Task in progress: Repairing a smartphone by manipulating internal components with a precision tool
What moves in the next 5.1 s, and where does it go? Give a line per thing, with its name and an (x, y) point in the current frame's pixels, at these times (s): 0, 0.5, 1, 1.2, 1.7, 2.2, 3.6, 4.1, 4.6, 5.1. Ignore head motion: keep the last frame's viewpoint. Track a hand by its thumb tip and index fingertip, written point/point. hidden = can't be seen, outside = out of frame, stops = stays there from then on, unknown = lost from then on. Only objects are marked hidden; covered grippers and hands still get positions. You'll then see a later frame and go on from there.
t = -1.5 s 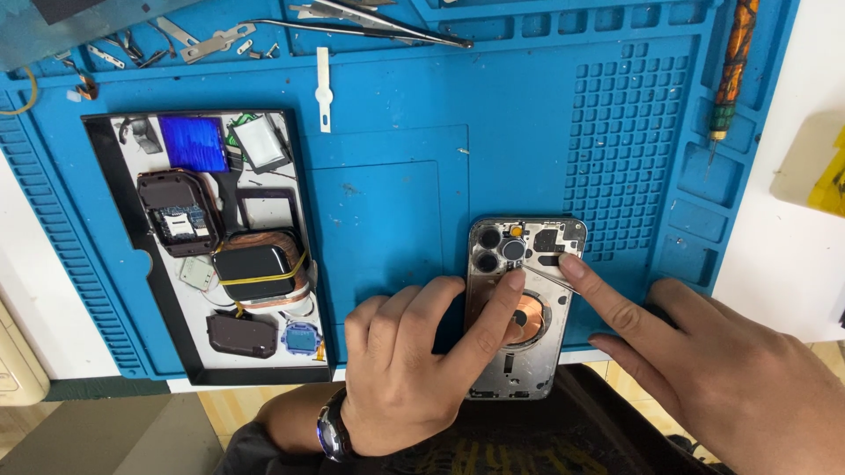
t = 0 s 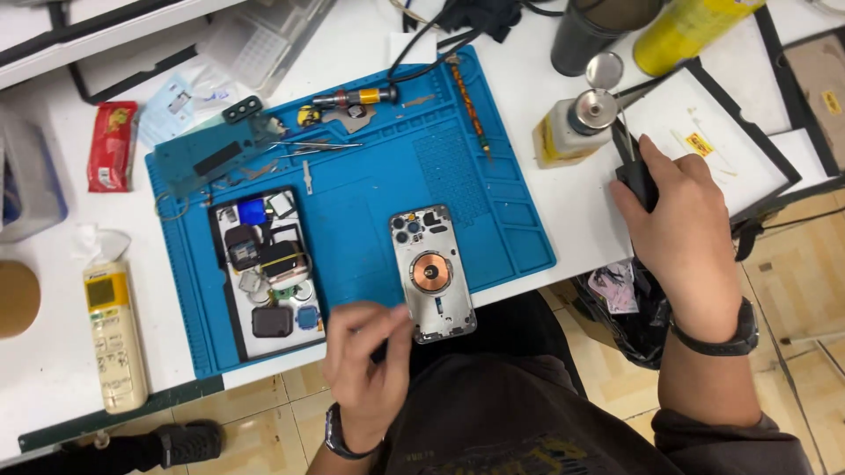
smartphone with exposed back: (432, 273) (432, 273) (432, 273) (432, 273) (432, 263) (453, 256) (454, 258) (455, 264) stops
orange-handled precision knife: (469, 104) (469, 104) (459, 93) (460, 86) (600, 225) (631, 302) (535, 255) (522, 240) stops
left hand: (405, 317)/(401, 308) outside outside (482, 452)/(481, 413) (461, 264)/(399, 214) (457, 288)/(505, 203) (482, 241)/(480, 226) (478, 243)/(480, 230) stops
right hand: (618, 185)/(645, 136) (611, 178)/(647, 139) (500, 135)/(486, 119) (501, 134)/(485, 131) (576, 274)/(582, 257) (597, 314)/(595, 302) (511, 261)/(508, 246) stops

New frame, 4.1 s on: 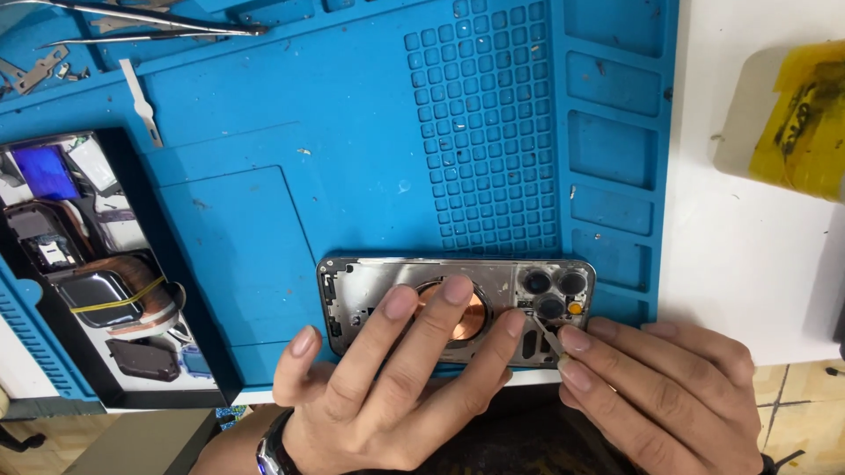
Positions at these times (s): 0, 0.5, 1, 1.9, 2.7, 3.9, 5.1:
orange-handled precision knife: (610, 388) (611, 385) (608, 384) (595, 401) (588, 414) (595, 422) (594, 427)

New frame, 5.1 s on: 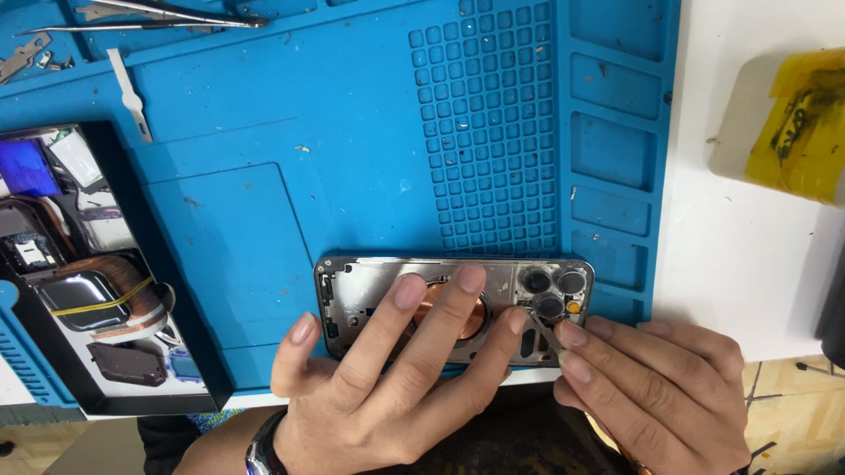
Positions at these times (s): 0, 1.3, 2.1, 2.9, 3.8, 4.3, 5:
orange-handled precision knife: (597, 422) (597, 428) (595, 430) (600, 432) (607, 433) stops
left hand: (500, 334)/(515, 313) (502, 334)/(519, 311) (505, 347)/(516, 310) (503, 341)/(520, 312) (509, 358)/(521, 311) (507, 357)/(522, 313) (508, 369)/(521, 311)

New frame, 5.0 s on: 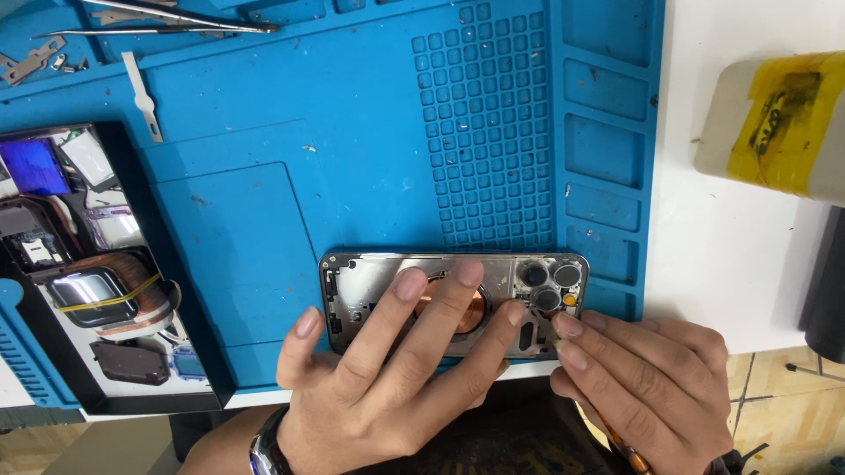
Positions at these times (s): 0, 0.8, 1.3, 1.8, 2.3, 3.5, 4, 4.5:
smartphone with exposed back: (453, 306) (454, 307) (452, 308) (450, 308) (453, 307) (470, 319) (468, 316) (459, 301)
orange-handled precision knife: (602, 421) (602, 420) (601, 419) (606, 424) (607, 422) (642, 444) (647, 443) (640, 430)
left hand: (504, 358)/(516, 303) (486, 325)/(510, 307) (485, 324)/(509, 307) (489, 324)/(509, 308) (491, 328)/(512, 305) (545, 327)/(531, 340) (555, 338)/(529, 322) (523, 332)/(517, 319)
right hand: (551, 373)/(566, 346) (550, 368)/(562, 344) (548, 369)/(559, 342) (551, 372)/(565, 348) (553, 375)/(564, 347) (564, 372)/(580, 349) (565, 376)/(583, 346) (563, 372)/(575, 341)

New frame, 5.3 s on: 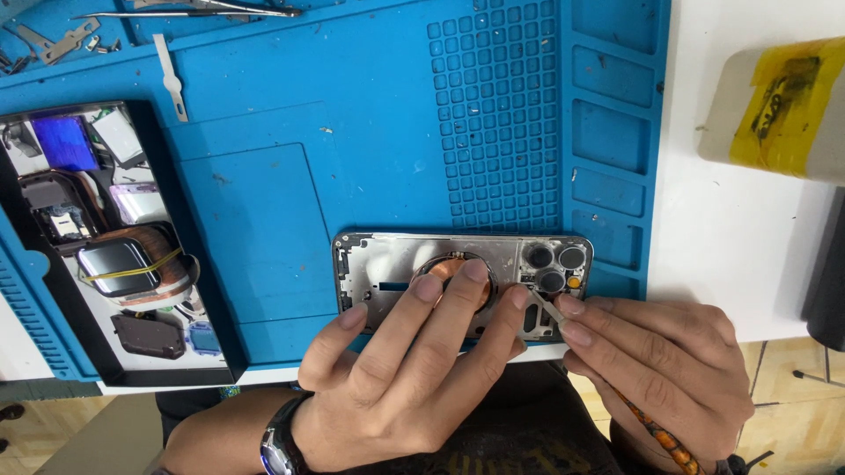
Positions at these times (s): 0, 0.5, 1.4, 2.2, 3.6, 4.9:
smartphone with exposed back: (461, 286) (459, 286) (458, 290) (454, 290) (488, 292) (487, 292)
orange-handled precision knife: (635, 410) (630, 411) (637, 416) (637, 414) (675, 429) (670, 427)
left hand: (506, 322)/(518, 293) (502, 318)/(515, 291) (496, 340)/(516, 294) (492, 338)/(513, 290) (549, 306)/(542, 295) (543, 300)/(525, 291)
right hand: (558, 346)/(567, 326) (552, 346)/(564, 325) (558, 352)/(570, 327) (559, 349)/(571, 325) (587, 357)/(590, 329) (592, 353)/(589, 325)

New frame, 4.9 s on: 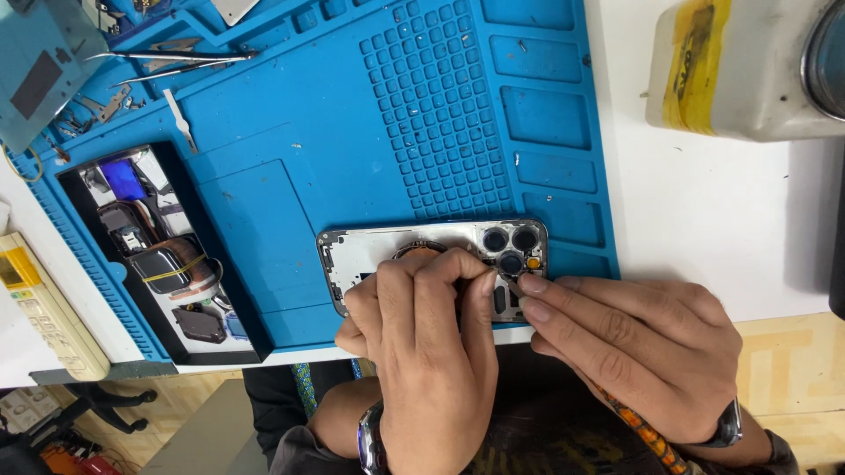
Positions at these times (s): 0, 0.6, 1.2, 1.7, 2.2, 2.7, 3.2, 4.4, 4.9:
orange-handled precision knife: (609, 400) (610, 399) (609, 399) (608, 400) (608, 400) (608, 401) (607, 401) outside outside
left hand: (485, 278)/(471, 271) (484, 277)/(469, 271) (481, 279)/(469, 274) (477, 280)/(468, 274) (474, 280)/(465, 276) (473, 282)/(466, 278) (472, 280)/(465, 276) outside outside
right hand: (538, 328)/(530, 300) (535, 326)/(531, 300) (534, 322)/(533, 302) (529, 322)/(531, 300) (532, 322)/(531, 301) (534, 323)/(531, 300) (536, 325)/(528, 301) outside outside

